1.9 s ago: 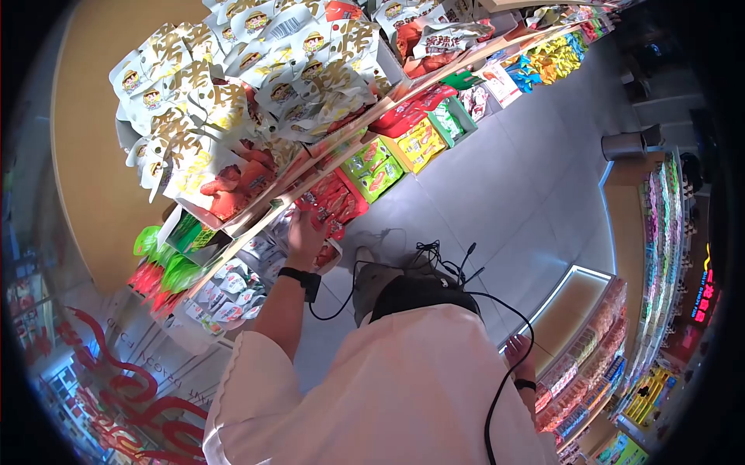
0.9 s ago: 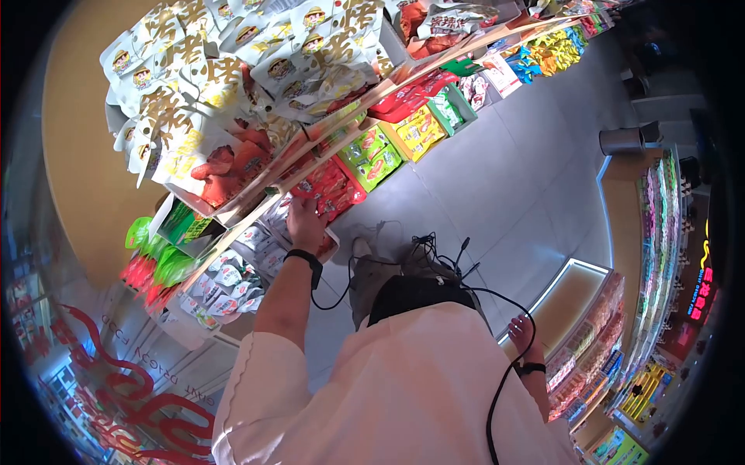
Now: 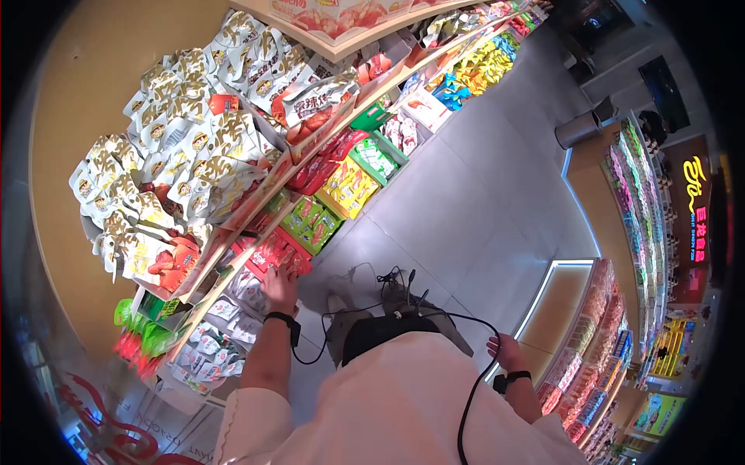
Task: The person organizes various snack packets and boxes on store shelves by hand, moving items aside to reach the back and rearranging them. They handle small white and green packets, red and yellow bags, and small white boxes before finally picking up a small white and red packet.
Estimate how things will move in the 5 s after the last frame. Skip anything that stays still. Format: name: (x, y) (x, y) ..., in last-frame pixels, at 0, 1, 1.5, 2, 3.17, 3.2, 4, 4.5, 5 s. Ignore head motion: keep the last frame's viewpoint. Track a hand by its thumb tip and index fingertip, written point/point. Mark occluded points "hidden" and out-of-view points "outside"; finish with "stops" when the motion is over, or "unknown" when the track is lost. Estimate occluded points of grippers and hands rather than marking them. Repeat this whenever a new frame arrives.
left hand: (294, 275)/(287, 266) (435, 181)/(419, 173) (392, 120)/(369, 103) (382, 123)/(364, 114) (388, 133)/(376, 128) (389, 131)/(379, 126) (381, 132)/(378, 124) (365, 133)/(352, 115) (377, 120)/(362, 109)
right hand: (500, 333)/(494, 333) (528, 234)/(523, 237) (533, 226)/(526, 230) (531, 204)/(524, 207) (531, 232)/(525, 235) (531, 232)/(525, 236) (462, 122)/(453, 120) (399, 145)/(387, 132) (396, 138)/(386, 134)

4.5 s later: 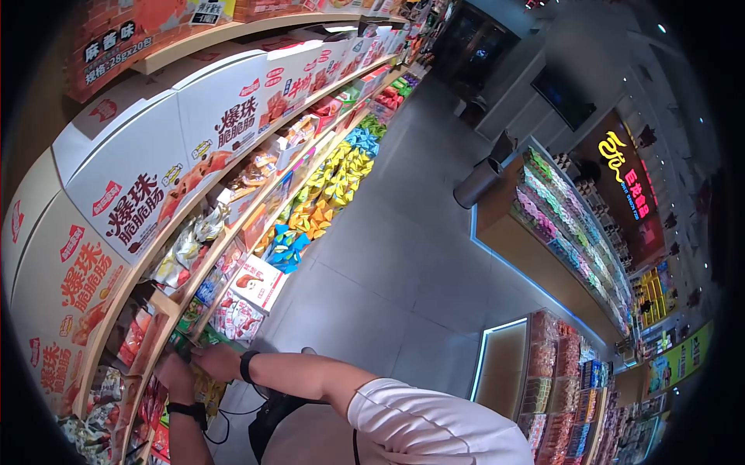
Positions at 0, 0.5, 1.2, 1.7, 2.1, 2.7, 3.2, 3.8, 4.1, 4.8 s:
left hand: (182, 358)/(165, 343) (184, 348)/(169, 339) (177, 356)/(159, 337) (192, 364)/(173, 348) (191, 368)/(176, 358) (197, 365)/(177, 348) (193, 364)/(178, 351) (191, 358)/(178, 347) (224, 359)/(187, 346) (245, 294)/(215, 274)
right hand: (211, 369)/(198, 356) (202, 368)/(196, 360) (183, 347)/(181, 327) (181, 337)/(183, 324) (203, 348)/(208, 342) (202, 354)/(192, 344) (213, 352)/(199, 344) (319, 274)/(316, 272) (410, 259)/(407, 261) (426, 293)/(423, 296)

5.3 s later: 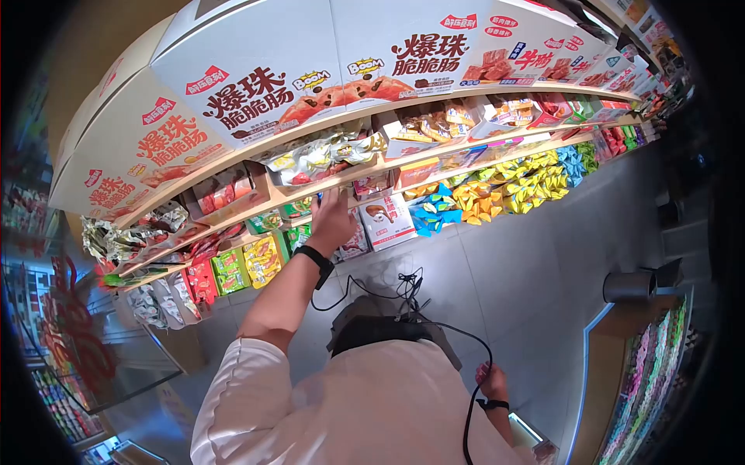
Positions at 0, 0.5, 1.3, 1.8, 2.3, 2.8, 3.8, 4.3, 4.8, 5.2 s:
left hand: (351, 216)/(346, 191) (374, 246)/(364, 235) (372, 356)/(364, 353) (275, 371)/(271, 366) (225, 364)/(223, 359) (235, 365)/(234, 358) (242, 376)/(237, 367) (183, 331)/(157, 314) (132, 258)/(110, 243) (121, 256)/(98, 251)
right hand: (491, 364)/(487, 363) (519, 338)/(513, 337) (494, 254)/(492, 247) (335, 212)/(333, 162) (319, 189)/(323, 146) (301, 206)/(289, 160) (415, 294)/(415, 289) (444, 366)/(449, 356) (362, 368)/(364, 365) (337, 358)/(343, 353)

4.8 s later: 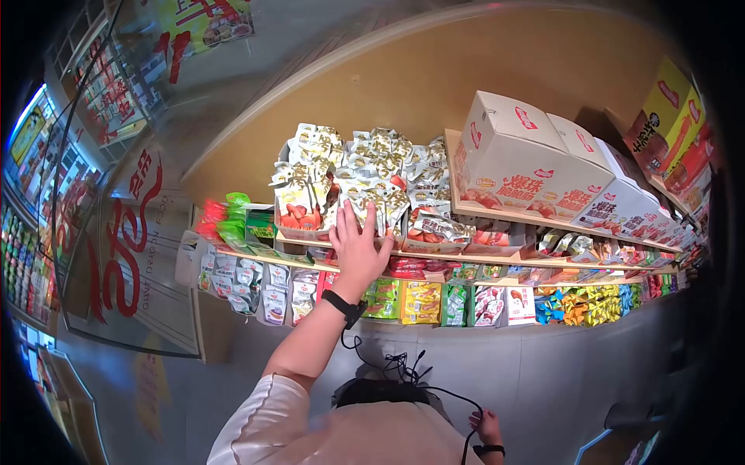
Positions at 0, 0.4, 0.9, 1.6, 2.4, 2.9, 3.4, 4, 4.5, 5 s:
left hand: (390, 237)/(370, 204) (381, 226)/(343, 200) (371, 218)/(339, 185) (374, 217)/(347, 180) (369, 218)/(345, 185) (368, 227)/(352, 193) (368, 250)/(359, 223) (489, 291)/(486, 276) (549, 304)/(549, 279) (556, 279)/(555, 266)
right hand: (482, 411)/(479, 411) (505, 387)/(503, 386) (390, 260)/(403, 230) (370, 213)/(402, 183) (365, 203)/(403, 189) (368, 258)/(387, 228) (546, 364)/(541, 360) outside/(556, 464) (579, 434)/(575, 433) (595, 402)/(590, 404)

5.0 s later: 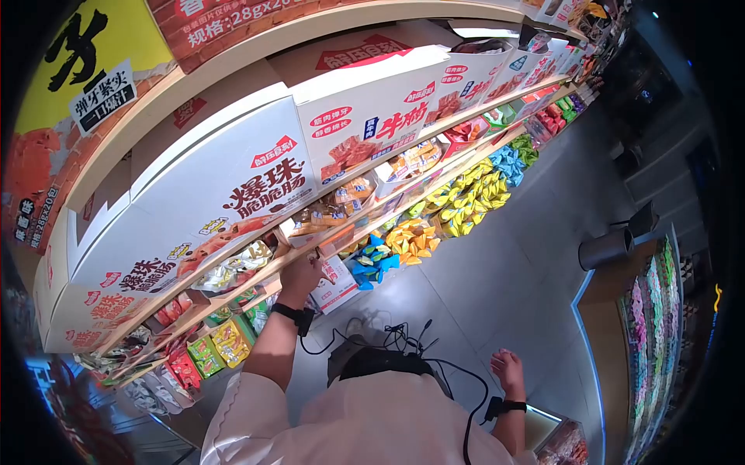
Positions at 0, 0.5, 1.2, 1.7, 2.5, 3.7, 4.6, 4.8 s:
left hand: (318, 262)/(309, 244) (365, 296)/(355, 286) (429, 191)/(401, 159) (448, 162)/(415, 144) (508, 259)/(499, 248) (490, 145)/(479, 134) (468, 121)/(461, 126) (468, 129)/(462, 133)
right hand: (504, 352)/(501, 351) (521, 292)/(517, 292) (551, 287)/(547, 287) (550, 302)/(546, 303) (514, 142)/(510, 130) (473, 100)/(467, 91) (474, 119)/(472, 111) (473, 115)/(471, 109)

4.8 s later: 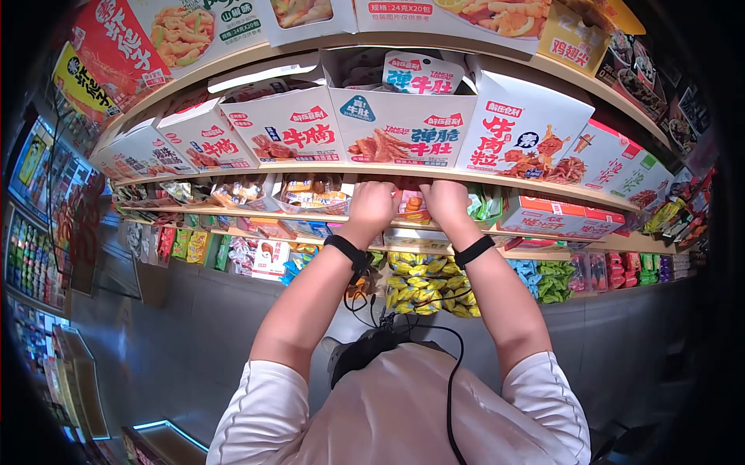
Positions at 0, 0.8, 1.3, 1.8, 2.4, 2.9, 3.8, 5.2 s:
left hand: (396, 196)/(388, 198) (403, 185)/(404, 183) (410, 204)/(411, 196) (341, 274)/(340, 266) (306, 301)/(305, 298) (286, 333)/(282, 322) (288, 383)/(286, 378) (510, 325)/(505, 300)
right hand: (423, 186)/(434, 180) (474, 246)/(475, 241) (463, 201)/(469, 194) (474, 185)/(480, 180) (480, 307)/(479, 302) (453, 369)/(451, 369) (420, 440)/(419, 438) (537, 457)/(533, 455)

